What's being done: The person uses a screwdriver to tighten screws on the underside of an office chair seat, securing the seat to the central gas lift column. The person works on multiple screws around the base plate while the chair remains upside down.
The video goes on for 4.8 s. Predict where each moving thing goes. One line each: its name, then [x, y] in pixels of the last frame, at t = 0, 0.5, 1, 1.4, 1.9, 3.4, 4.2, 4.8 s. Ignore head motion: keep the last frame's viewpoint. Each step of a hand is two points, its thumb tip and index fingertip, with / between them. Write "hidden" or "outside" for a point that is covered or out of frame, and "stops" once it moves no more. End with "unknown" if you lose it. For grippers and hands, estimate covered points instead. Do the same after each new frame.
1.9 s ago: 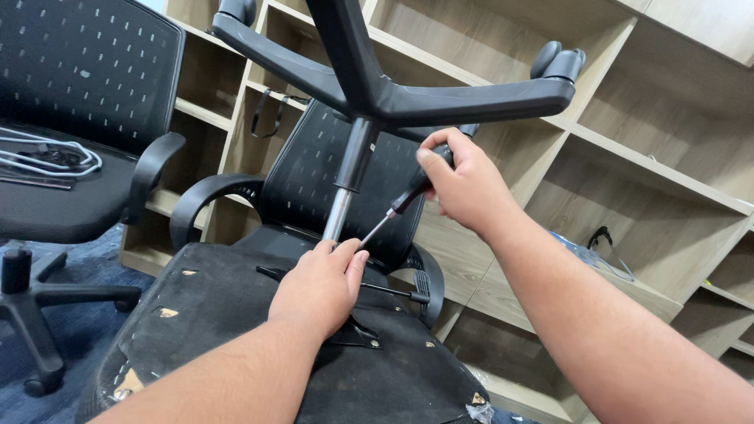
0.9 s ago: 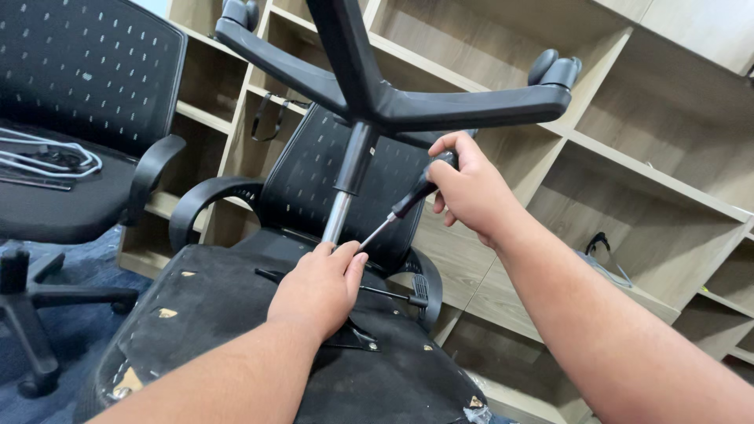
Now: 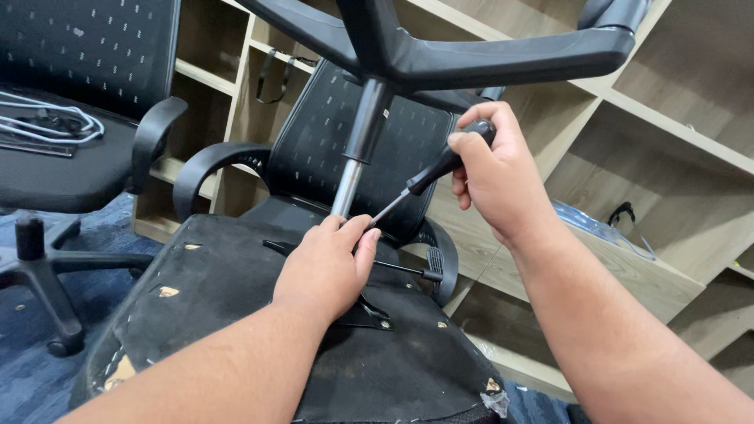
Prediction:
right hand: [454, 137]/[462, 126] [448, 147]/[451, 133] [459, 153]/[461, 131] [458, 152]/[454, 135] [450, 132]/[451, 140] [450, 153]/[449, 139] [448, 145]/[450, 137] [443, 141]/[447, 143]

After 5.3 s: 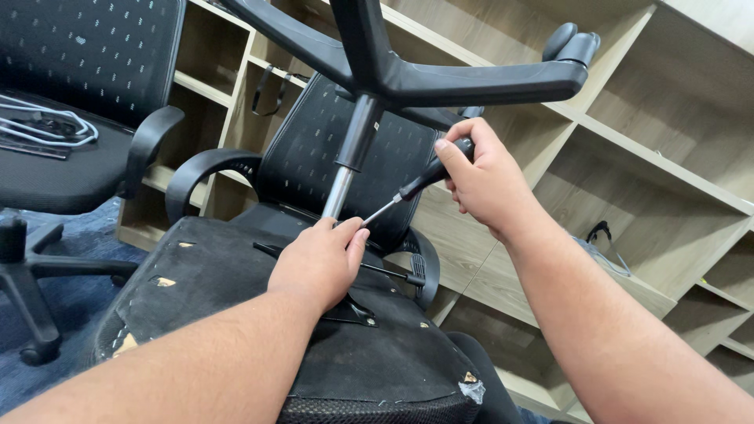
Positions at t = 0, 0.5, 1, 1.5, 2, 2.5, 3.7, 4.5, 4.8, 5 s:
left hand: [363, 233]/[358, 232] [363, 233]/[357, 232] [363, 233]/[359, 228] [363, 232]/[358, 231] [365, 232]/[359, 227] [363, 232]/[359, 226] [363, 236]/[357, 226] [363, 237]/[354, 230] [364, 240]/[348, 202] [367, 243]/[340, 194]
right hand: [441, 149]/[445, 148] [442, 153]/[445, 144] [446, 152]/[443, 136] [437, 144]/[441, 144] [440, 137]/[441, 145] [438, 146]/[447, 138] [445, 162]/[443, 141] [441, 168]/[444, 145] [439, 161]/[442, 148] [438, 159]/[446, 154]

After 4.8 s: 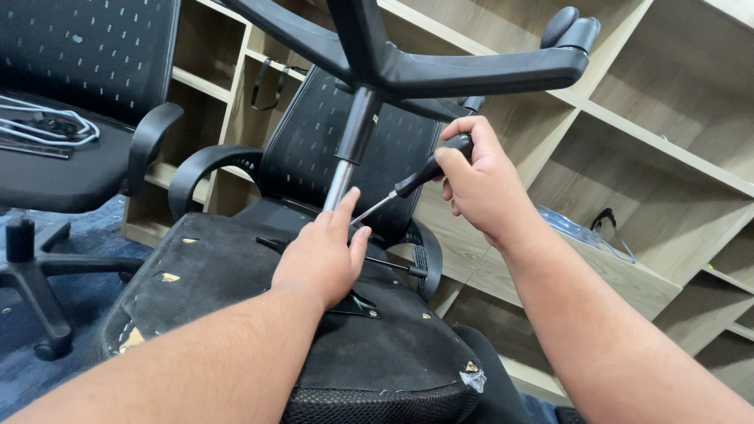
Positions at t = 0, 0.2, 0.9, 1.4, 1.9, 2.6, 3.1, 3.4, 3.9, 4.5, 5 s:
left hand: [365, 232]/[349, 195] [369, 235]/[341, 187] [370, 237]/[359, 212] stops

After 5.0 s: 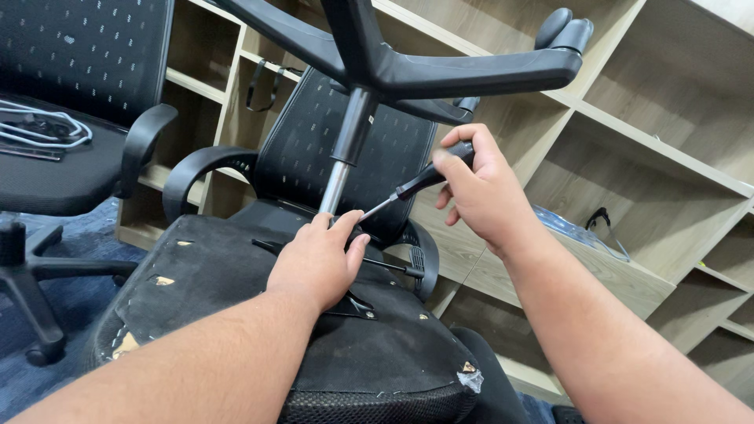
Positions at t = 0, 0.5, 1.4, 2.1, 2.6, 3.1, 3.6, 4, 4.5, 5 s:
black-handled screwdriver: [410, 187] [436, 185] [424, 216] [411, 288] stops
left hand: [364, 240]/[355, 213] [366, 245]/[337, 197] [355, 238]/[364, 215] [387, 320]/[381, 282] [389, 323]/[369, 303] [380, 321]/[372, 300] stops
right hand: [437, 156]/[443, 147] [490, 165]/[484, 173] [473, 232]/[470, 237] [457, 262]/[448, 284] [438, 268]/[437, 287] [441, 270]/[444, 279] [446, 275]/[448, 277] [444, 276]/[446, 280] [454, 277]/[452, 269] [449, 268]/[447, 276]

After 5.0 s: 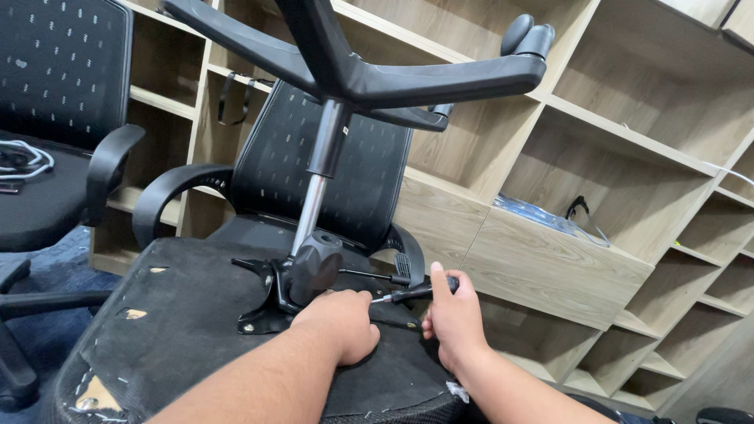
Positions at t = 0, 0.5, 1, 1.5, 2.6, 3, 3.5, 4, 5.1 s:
left hand: [368, 328]/[360, 310] [367, 327]/[362, 308] [365, 328]/[359, 313] [365, 327]/[361, 310] [366, 328]/[358, 313] [368, 327]/[360, 312] [365, 326]/[357, 310] [363, 327]/[359, 309] outside/[528, 361]
right hand: [436, 270]/[435, 278] [435, 276]/[435, 279] [441, 281]/[435, 281] [442, 284]/[439, 283] [431, 279]/[431, 289] [432, 274]/[431, 285] [435, 282]/[435, 278] stops

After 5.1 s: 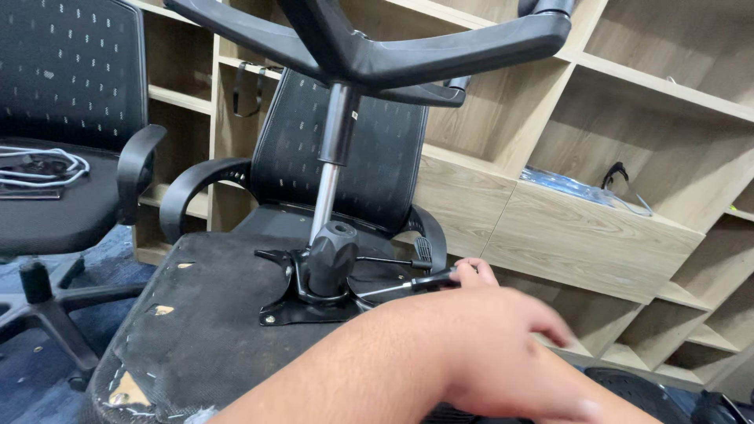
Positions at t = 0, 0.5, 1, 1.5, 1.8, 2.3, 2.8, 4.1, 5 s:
black-handled screwdriver: [413, 284] [415, 279] [419, 283] [429, 290] [411, 283] [418, 279] stops
left hand: [580, 421]/[555, 347] outside/[556, 259] outside/[493, 288] outside/[501, 357] outside/[547, 402] [402, 322]/[386, 283] [388, 315]/[376, 279] [392, 308]/[378, 287] [387, 308]/[389, 283]
right hand: [460, 265]/[456, 266] [452, 256]/[451, 263] [457, 264]/[457, 265] [475, 283]/[475, 283] [466, 280]/[466, 278] [454, 265]/[456, 257] [455, 256]/[456, 253] stops

